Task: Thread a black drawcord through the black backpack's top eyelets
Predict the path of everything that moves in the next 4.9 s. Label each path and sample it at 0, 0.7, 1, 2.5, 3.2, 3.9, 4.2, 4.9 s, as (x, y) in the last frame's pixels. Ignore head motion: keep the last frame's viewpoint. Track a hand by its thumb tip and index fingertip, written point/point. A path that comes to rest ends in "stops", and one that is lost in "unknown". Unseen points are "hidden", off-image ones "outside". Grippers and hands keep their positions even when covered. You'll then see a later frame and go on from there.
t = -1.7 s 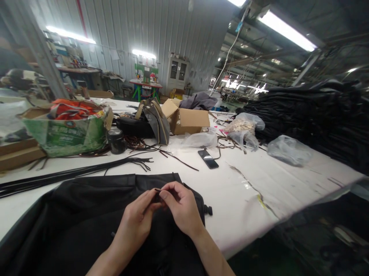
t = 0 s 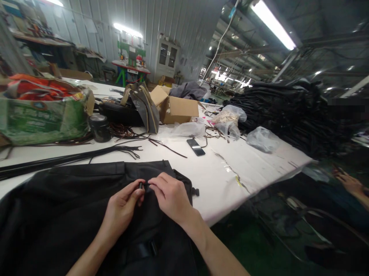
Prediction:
black drawcord: (147, 185) (146, 187) (146, 189) (147, 188) (149, 196) (146, 226) (143, 215) (152, 218)
small dark cord lock: (141, 186) (143, 187) (143, 188) (144, 188) (142, 198) (139, 231) (125, 228) (129, 223)
left hand: (143, 189)/(145, 182) (144, 190)/(147, 184) (143, 191)/(147, 185) (146, 192)/(149, 182) (147, 204)/(147, 189) (137, 242)/(142, 220) (128, 239)/(127, 217) (134, 231)/(132, 211)
right hand: (152, 185)/(147, 185) (150, 184)/(148, 188) (148, 185)/(148, 190) (151, 187)/(144, 188) (151, 198)/(147, 193) (151, 229)/(146, 227) (146, 239)/(139, 243) (153, 273)/outside

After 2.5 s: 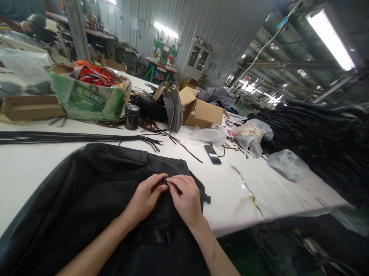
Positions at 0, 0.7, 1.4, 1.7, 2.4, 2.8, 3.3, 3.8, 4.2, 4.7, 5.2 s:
black drawcord: (167, 182) (172, 190) (167, 216) (163, 206) (174, 211) (180, 215) (178, 216) (173, 217) (172, 221) stops
small dark cord lock: (164, 181) (165, 190) (159, 219) (147, 213) (151, 209) (157, 215) (164, 223) (161, 218) (166, 218) (163, 219) (163, 219)
left hand: (166, 186)/(168, 177) (171, 197)/(169, 183) (160, 228)/(161, 210) (152, 223)/(148, 203) (157, 218)/(152, 199) (161, 223)/(158, 204) (162, 229)/(164, 214) (160, 224)/(163, 210) (165, 229)/(166, 208) (161, 225)/(166, 212) (162, 225)/(166, 212)
right hand: (171, 183)/(166, 182) (174, 192)/(171, 187) (172, 221)/(168, 217) (163, 229)/(156, 230) (175, 261)/(172, 263) (200, 230)/(191, 225) (177, 230)/(170, 227) (182, 227)/(175, 223) (178, 223)/(173, 223) (180, 227)/(173, 224) (177, 230)/(170, 227)

